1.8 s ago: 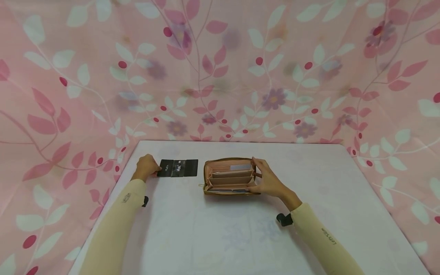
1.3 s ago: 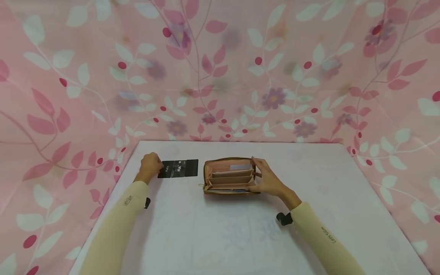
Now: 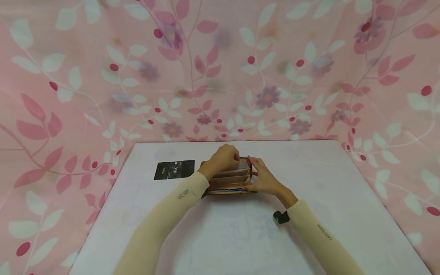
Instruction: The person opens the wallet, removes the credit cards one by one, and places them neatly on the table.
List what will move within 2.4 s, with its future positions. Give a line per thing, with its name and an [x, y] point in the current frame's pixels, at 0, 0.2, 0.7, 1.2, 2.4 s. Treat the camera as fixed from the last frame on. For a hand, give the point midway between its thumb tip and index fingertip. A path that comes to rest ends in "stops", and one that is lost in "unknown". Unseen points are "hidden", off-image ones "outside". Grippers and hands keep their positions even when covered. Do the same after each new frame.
white card with black stripe: [241, 166] [241, 166] [244, 164] [244, 163] [230, 155]
left hand: [238, 162] [238, 164] [239, 163] [239, 164] [227, 150]

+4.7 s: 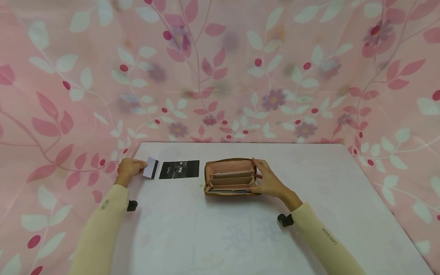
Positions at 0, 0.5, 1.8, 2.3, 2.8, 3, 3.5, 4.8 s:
left hand: [143, 164] [144, 168] [164, 162] [205, 165] [211, 179] [211, 179] [209, 181] [207, 187]
right hand: [249, 174] [249, 174] [249, 174] [249, 174] [244, 173] [235, 172] [211, 174] [223, 175]

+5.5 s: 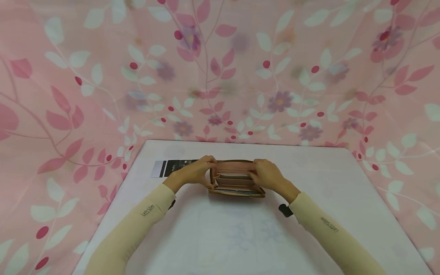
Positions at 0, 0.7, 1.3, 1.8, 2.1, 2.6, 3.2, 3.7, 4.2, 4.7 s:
left hand: [213, 184] [213, 184] [213, 185] [213, 185] [213, 185] [217, 182] [235, 176] stops
right hand: [247, 174] [253, 177] [248, 179] [256, 182] [254, 179] [249, 181] [251, 182] stops

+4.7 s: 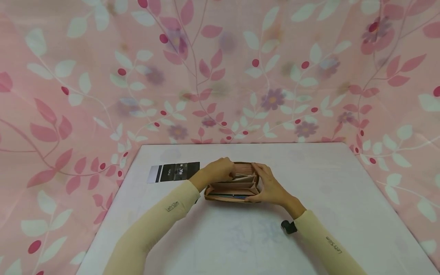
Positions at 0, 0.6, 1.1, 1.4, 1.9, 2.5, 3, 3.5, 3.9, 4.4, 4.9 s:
plain black card: hidden [241, 177] [236, 173] [230, 169] [214, 164] [177, 171] [154, 183] [147, 192] stops
left hand: [230, 179] [230, 179] [231, 172] [226, 168] [207, 162] [169, 169] [144, 181] [137, 190] [136, 192] [143, 193] [145, 192]

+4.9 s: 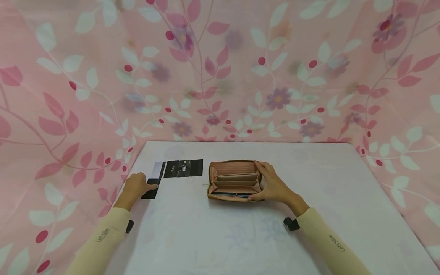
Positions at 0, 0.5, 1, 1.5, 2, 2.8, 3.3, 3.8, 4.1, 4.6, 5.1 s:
left hand: [149, 187] [152, 186] [171, 178] [223, 189] [226, 192] [222, 187] [224, 194] unknown

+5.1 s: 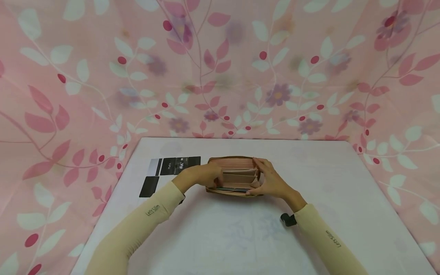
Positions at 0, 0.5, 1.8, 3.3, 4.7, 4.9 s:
black card with white VIP lettering: hidden [231, 187] [229, 185] [178, 183] [168, 188] [167, 188]
left hand: [217, 189] [216, 187] [217, 182] [170, 183] [168, 191] [167, 190]

